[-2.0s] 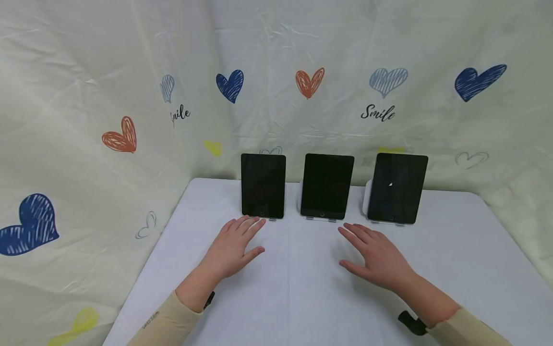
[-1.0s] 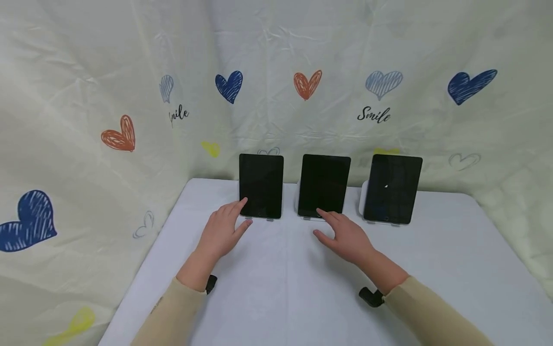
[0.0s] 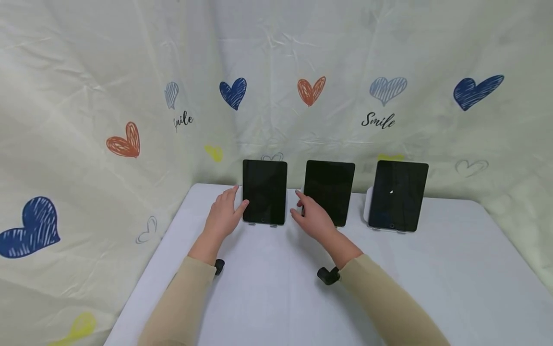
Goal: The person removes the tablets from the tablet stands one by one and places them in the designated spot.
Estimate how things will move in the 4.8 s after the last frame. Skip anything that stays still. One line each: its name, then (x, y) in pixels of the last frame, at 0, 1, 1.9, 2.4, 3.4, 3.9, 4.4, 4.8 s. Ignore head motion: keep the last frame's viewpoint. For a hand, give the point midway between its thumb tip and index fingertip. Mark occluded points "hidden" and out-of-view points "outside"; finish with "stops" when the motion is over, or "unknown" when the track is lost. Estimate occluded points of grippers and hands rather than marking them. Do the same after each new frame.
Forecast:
black tablet: (264, 192) (264, 192) (263, 194) (264, 197) (261, 222) (260, 241) (257, 256) (257, 260)
left hand: (250, 194) (253, 188) (249, 189) (248, 193) (245, 216) (244, 233) (242, 248) (242, 253)
right hand: (300, 202) (291, 193) (292, 194) (293, 194) (292, 217) (291, 235) (288, 252) (287, 255)

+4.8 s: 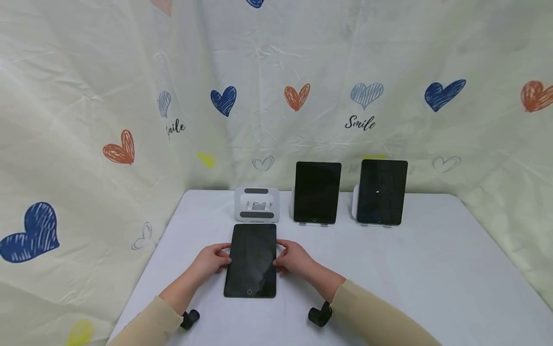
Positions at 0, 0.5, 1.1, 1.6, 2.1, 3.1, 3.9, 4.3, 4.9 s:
left hand: (237, 254) (238, 256) (237, 258) (237, 260) (236, 258) (255, 233) (273, 217) (281, 206) (297, 192)
right hand: (281, 253) (281, 255) (281, 259) (282, 258) (283, 258) (304, 238) (344, 214) (346, 208) (345, 195)

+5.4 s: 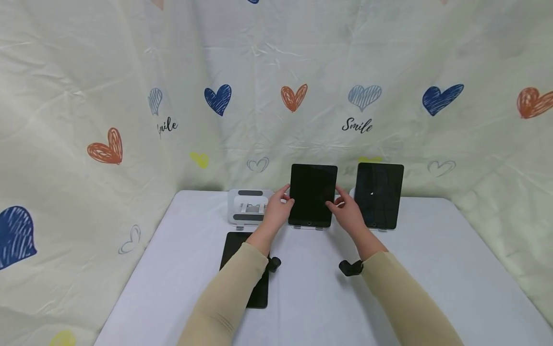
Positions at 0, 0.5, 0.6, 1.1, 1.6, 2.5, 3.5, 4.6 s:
black tablet: (312, 196) (313, 197) (313, 196) (313, 197) (313, 198) (314, 210) (317, 249) (315, 269)
left hand: (298, 191) (297, 192) (297, 192) (298, 192) (298, 192) (296, 203) (298, 242) (297, 265)
right hand: (339, 194) (341, 194) (342, 195) (344, 194) (344, 194) (347, 206) (349, 242) (345, 264)

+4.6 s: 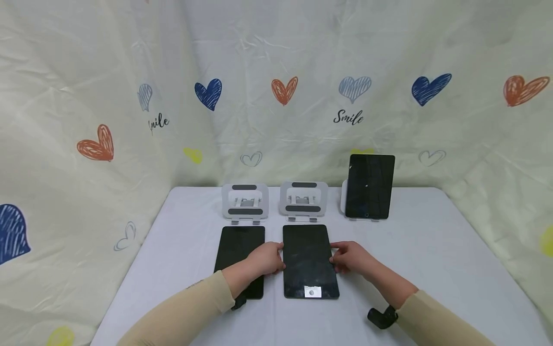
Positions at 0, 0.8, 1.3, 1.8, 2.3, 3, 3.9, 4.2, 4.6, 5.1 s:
left hand: (291, 257) (292, 257) (297, 239) (316, 220) (343, 207) (351, 194) (357, 195) (357, 196) (358, 196) (351, 191)
right hand: (338, 255) (340, 255) (351, 244) (370, 225) (393, 200) (396, 189) stops

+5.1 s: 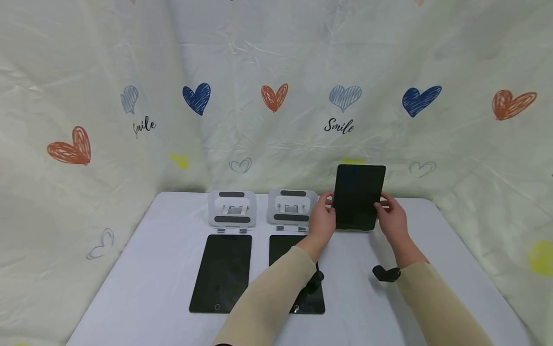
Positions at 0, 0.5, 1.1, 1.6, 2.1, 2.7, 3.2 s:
black tablet: (358, 197) (355, 202) (357, 215) (361, 236) (371, 259) (374, 272) (376, 276)
left hand: (341, 200) (338, 201) (339, 214) (344, 234) (352, 258) (355, 273) (358, 277)
right hand: (388, 197) (386, 201) (388, 213) (393, 233) (401, 257) (406, 268) (406, 273)

